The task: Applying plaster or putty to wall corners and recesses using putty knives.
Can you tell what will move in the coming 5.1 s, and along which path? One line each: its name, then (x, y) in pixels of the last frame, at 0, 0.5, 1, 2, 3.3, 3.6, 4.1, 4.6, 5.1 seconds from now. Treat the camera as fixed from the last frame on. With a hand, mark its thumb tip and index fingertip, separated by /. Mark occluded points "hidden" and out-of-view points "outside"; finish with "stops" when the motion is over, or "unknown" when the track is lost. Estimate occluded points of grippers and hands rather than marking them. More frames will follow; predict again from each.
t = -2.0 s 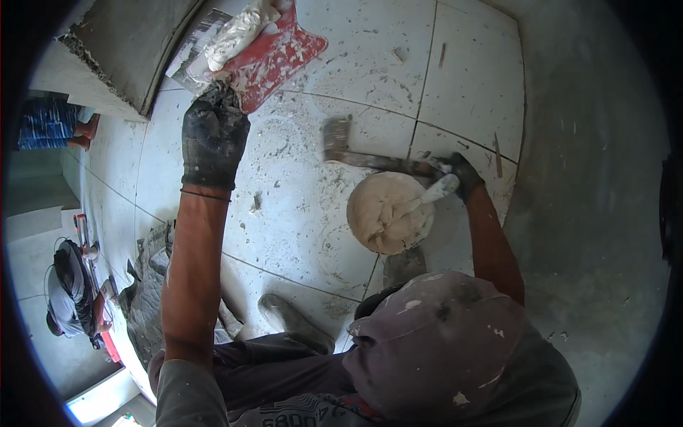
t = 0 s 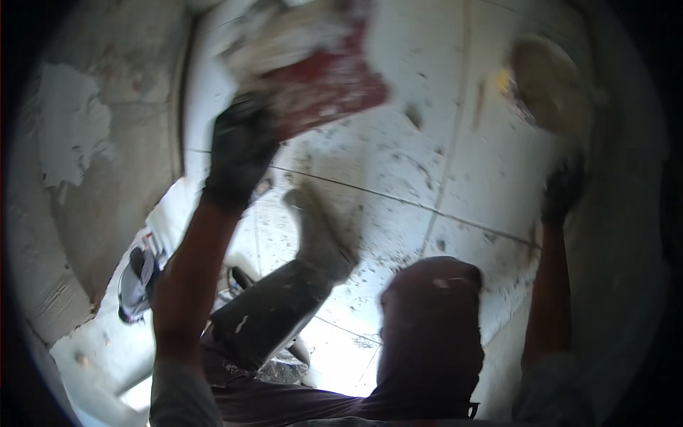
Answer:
red plastic scraper: (315, 69) outside outside (226, 77) (188, 126) (209, 108) (175, 100) (181, 99) (151, 103)
flat steel scraper blade: (243, 37) outside outside (109, 122) (188, 188) (206, 170) (253, 146) (240, 145) (237, 149)
small bucket of putty: (546, 85) (562, 103) (559, 116) (528, 63) stops
left hand: (255, 107)/(258, 102) (335, 31)/(338, 23) (309, 28)/(314, 15) (192, 218)/(198, 176) (210, 203)/(202, 203) (204, 187)/(212, 177) (251, 161)/(253, 161) (242, 169)/(241, 164) (241, 160)/(240, 158)
right hand: (564, 166)/(579, 154) (578, 179)/(596, 176) (544, 132)/(541, 144) (371, 93)/(329, 70) (213, 131)/(207, 103) (229, 101)/(220, 86) (177, 91)/(172, 85) (182, 95)/(180, 89) (152, 98)/(149, 89)

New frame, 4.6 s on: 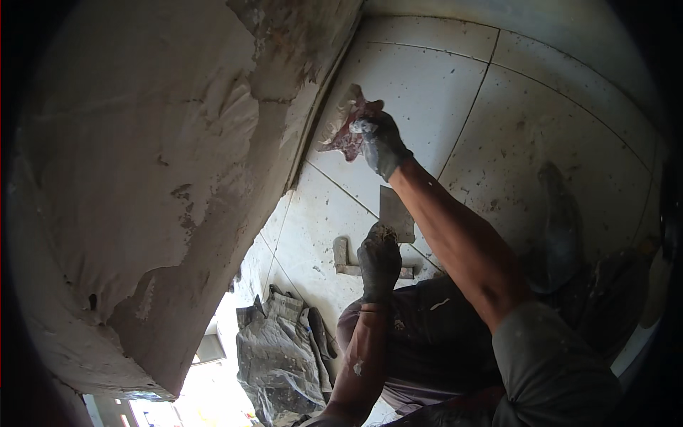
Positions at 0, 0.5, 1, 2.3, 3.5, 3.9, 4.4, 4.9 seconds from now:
red plastic scraper: (348, 125) (311, 114) (325, 189) (340, 268) (352, 154) (325, 123) (324, 112) (317, 108)
flat steel scraper blade: (396, 215) (393, 219) (383, 212) (284, 274) (334, 231) (341, 233) (347, 234) (350, 231)
left hand: (388, 242)/(389, 235) (394, 234)/(393, 231) (376, 230)/(374, 233) (313, 292)/(302, 284) (333, 261)/(330, 248) (336, 261)/(336, 248) (340, 262)/(341, 249) (344, 255)/(346, 245)
right hand: (352, 121)/(350, 111) (316, 109)/(313, 92) (369, 177)/(347, 166) (376, 291)/(364, 238) (359, 163)/(352, 144) (346, 107)/(334, 107) (342, 116)/(335, 101) (354, 113)/(338, 96)

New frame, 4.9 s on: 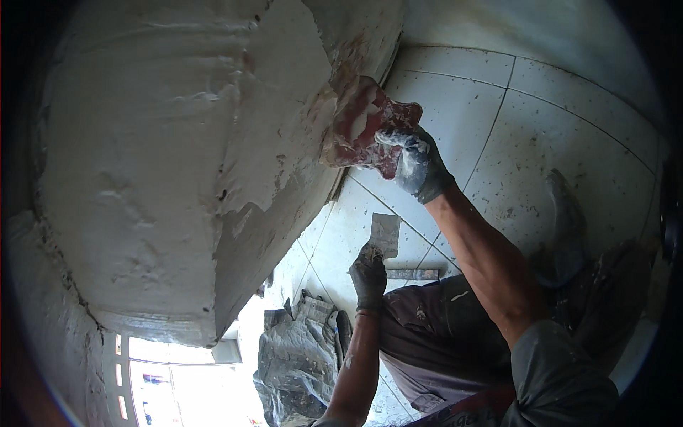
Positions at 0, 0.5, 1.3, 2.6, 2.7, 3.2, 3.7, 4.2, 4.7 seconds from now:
red plastic scraper: (365, 126) (357, 133) (315, 215) (527, 270) (537, 251) (611, 234) (603, 258) (585, 265) (664, 215)
flat steel scraper blade: (384, 235) (382, 237) (379, 240) (458, 248) (464, 243) (567, 191) (570, 211) (564, 220) hidden
left hand: (378, 255)/(379, 247) (376, 256)/(378, 250) (373, 252)/(370, 245) (487, 312)/(476, 288) (478, 332)/(482, 309) (593, 290)/(579, 242) (585, 316)/(572, 274) (573, 320)/(563, 280) unknown
right hand: (393, 131)/(381, 118) (430, 160)/(403, 142) (328, 242)/(312, 204) (552, 294)/(554, 265) (564, 315)/(571, 290) unknown

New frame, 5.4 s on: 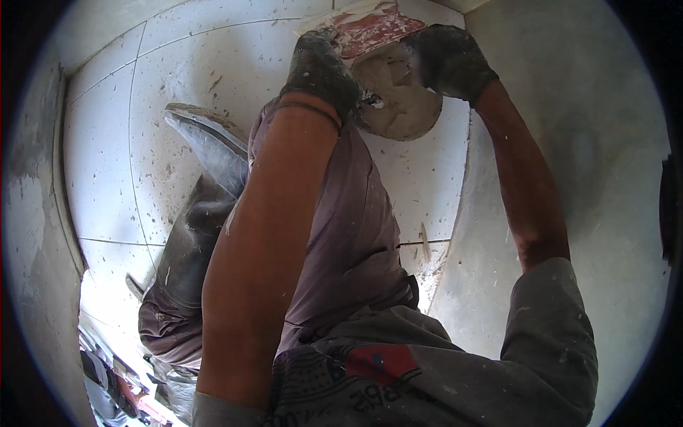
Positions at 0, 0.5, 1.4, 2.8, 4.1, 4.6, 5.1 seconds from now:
red plastic scraper: (368, 27) (390, 35) (296, 19) (132, 197) (33, 245) hidden hidden
flat steel scraper blade: hidden hidden (210, 25) hidden (108, 305) (131, 312) (134, 315)
narrow putty knife with handle: (403, 70) (397, 76) (483, 94) (420, 79) (442, 121) stops
left hand: (363, 55)/(358, 31) (390, 52)/(387, 27) (267, 75)/(260, 43) (137, 235)/(119, 208) (133, 326)/(119, 314) (148, 324)/(139, 311) (145, 328)/(134, 316)
right hand: (423, 64)/(411, 42) (410, 88)/(406, 66) (513, 124)/(513, 114) (446, 108)/(449, 90) (124, 232)/(74, 174) unknown

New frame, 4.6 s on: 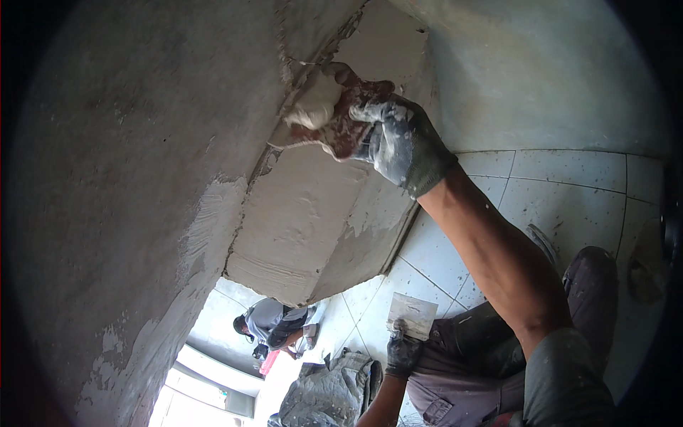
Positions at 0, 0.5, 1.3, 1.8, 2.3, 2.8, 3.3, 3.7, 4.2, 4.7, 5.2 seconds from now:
red plastic scraper: (331, 110) (311, 108) (548, 23) (304, 122) outside (540, 209) (541, 220) (519, 247) (514, 265) (489, 275) (443, 196)
flat steel scraper blade: (411, 316) (414, 317) (410, 313) (415, 313) (413, 311) (461, 288) (493, 272) (453, 256) (423, 277) (459, 292) (415, 293)
left hand: (413, 330)/(414, 321) (413, 328)/(412, 318) (407, 325)/(412, 316) (415, 331)/(405, 315) (419, 328)/(410, 316) (461, 314)/(443, 295) (494, 301)/(478, 280) (464, 282)/(443, 261) (446, 303)/(438, 291) (469, 321)/(463, 302) (409, 309)/(414, 290)
right hand: (370, 101)/(354, 99) (327, 88)/(317, 84) (629, 84)/(558, 57) (322, 98)/(314, 101) unknown

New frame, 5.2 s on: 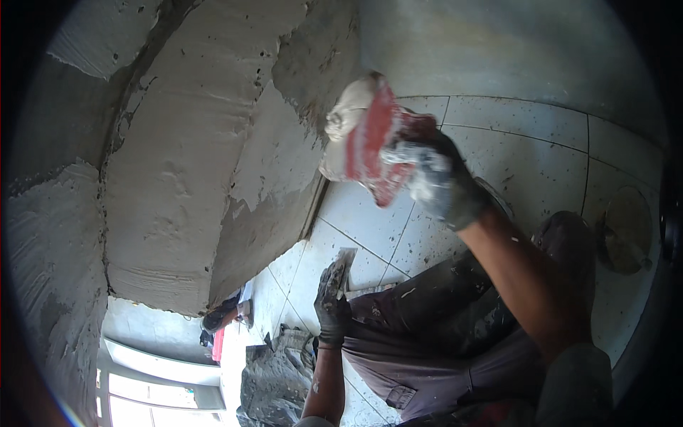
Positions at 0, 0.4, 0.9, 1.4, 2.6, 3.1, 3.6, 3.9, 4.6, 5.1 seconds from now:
red plastic scraper: (371, 141) (339, 80) (300, 101) (303, 119) (291, 101) (260, 165) (239, 232) (277, 255) (312, 74) (348, 16)
left hand: (339, 287)/(342, 263) (344, 298)/(342, 270) (344, 296)/(342, 270) (346, 294)/(343, 270) (345, 293)/(345, 269) (348, 293)/(346, 273) (356, 290)/(345, 279) (355, 294)/(345, 281) (347, 290)/(348, 268) (347, 291)/(349, 270)
right hand: (409, 142)/(401, 135) (349, 103)/(347, 73) (307, 99)/(298, 77) (312, 120)/(302, 100) (295, 138)/(299, 91) (262, 190)/(264, 136) (257, 282)/(241, 235) (291, 279)/(283, 244) (343, 50)/(321, 73) (371, 15)/(369, 19)

